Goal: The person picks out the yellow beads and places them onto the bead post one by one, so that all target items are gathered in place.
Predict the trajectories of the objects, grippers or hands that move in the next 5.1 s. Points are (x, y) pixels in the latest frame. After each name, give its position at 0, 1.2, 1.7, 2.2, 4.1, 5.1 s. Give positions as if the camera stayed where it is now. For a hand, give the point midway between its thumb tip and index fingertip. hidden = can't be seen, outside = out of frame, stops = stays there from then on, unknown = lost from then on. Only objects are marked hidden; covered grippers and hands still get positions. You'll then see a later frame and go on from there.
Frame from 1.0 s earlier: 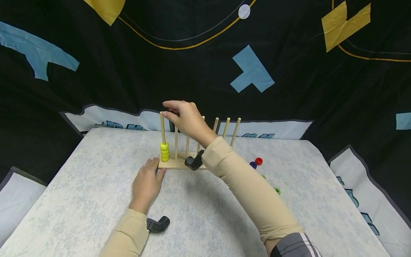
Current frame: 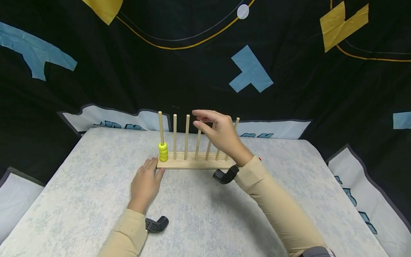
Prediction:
yellow bead: hidden (251, 180) (251, 180) (252, 181) (215, 157) (202, 119)
right hand: (188, 119) (240, 148) (242, 176) (242, 180) (208, 158) (196, 118)

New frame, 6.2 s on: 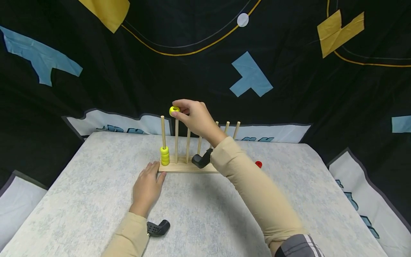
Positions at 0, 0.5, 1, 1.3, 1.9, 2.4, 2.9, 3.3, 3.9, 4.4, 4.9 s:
yellow bead: (175, 111) (164, 112) (162, 118) (165, 145) stops
right hand: (167, 110) (157, 112) (156, 114) (160, 111) (181, 115) (194, 133) (205, 155) (220, 160) (248, 166) (252, 183) (253, 188)

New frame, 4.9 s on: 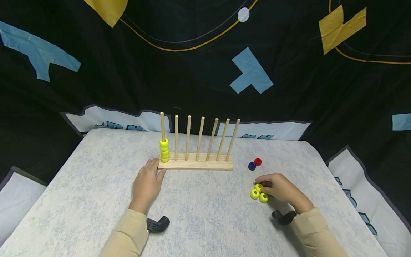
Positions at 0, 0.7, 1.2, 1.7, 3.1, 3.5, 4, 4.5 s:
yellow bead: (259, 188) (257, 186) (256, 186) (255, 183) (212, 148) (207, 125) (199, 112) (183, 108)
right hand: (252, 185) (249, 185) (248, 185) (247, 182) (205, 148) (200, 125) (193, 111) (178, 106)

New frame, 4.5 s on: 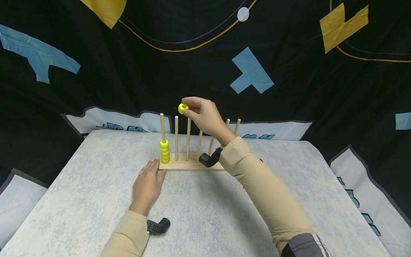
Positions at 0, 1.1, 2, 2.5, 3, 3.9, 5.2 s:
yellow bead: (183, 109) (164, 139) stops
yellow bead: (254, 197) (254, 197) (254, 197) (254, 197) (254, 197) (254, 197) (247, 187)
right hand: (177, 107) (157, 112) (188, 119) (208, 142) (229, 152) (244, 187) (237, 185)

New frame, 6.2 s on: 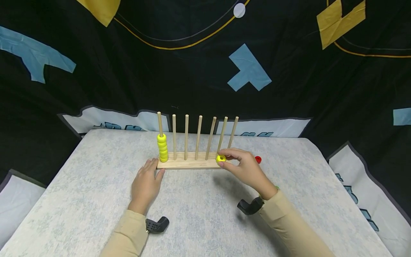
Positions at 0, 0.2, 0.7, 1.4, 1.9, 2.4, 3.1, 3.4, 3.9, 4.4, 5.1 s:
yellow bead: (221, 159) (215, 150) (209, 126) (198, 110) (174, 107) (158, 110) (161, 133) stops
right hand: (213, 159) (207, 150) (202, 125) (191, 108) (167, 106) (152, 109) (162, 112) (175, 119) (196, 141) (225, 160) (258, 184)

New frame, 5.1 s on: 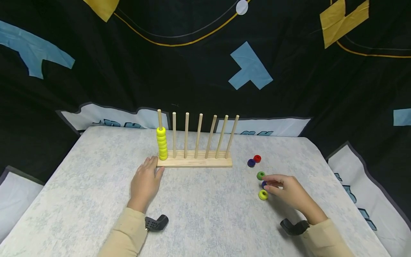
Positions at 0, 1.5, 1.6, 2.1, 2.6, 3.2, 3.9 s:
yellow bead: (263, 195) (226, 169) (223, 163) (218, 126) (208, 109) (187, 103) (159, 106)
right hand: (257, 183) (219, 169) (216, 163) (212, 126) (203, 108) (181, 101) (155, 106)

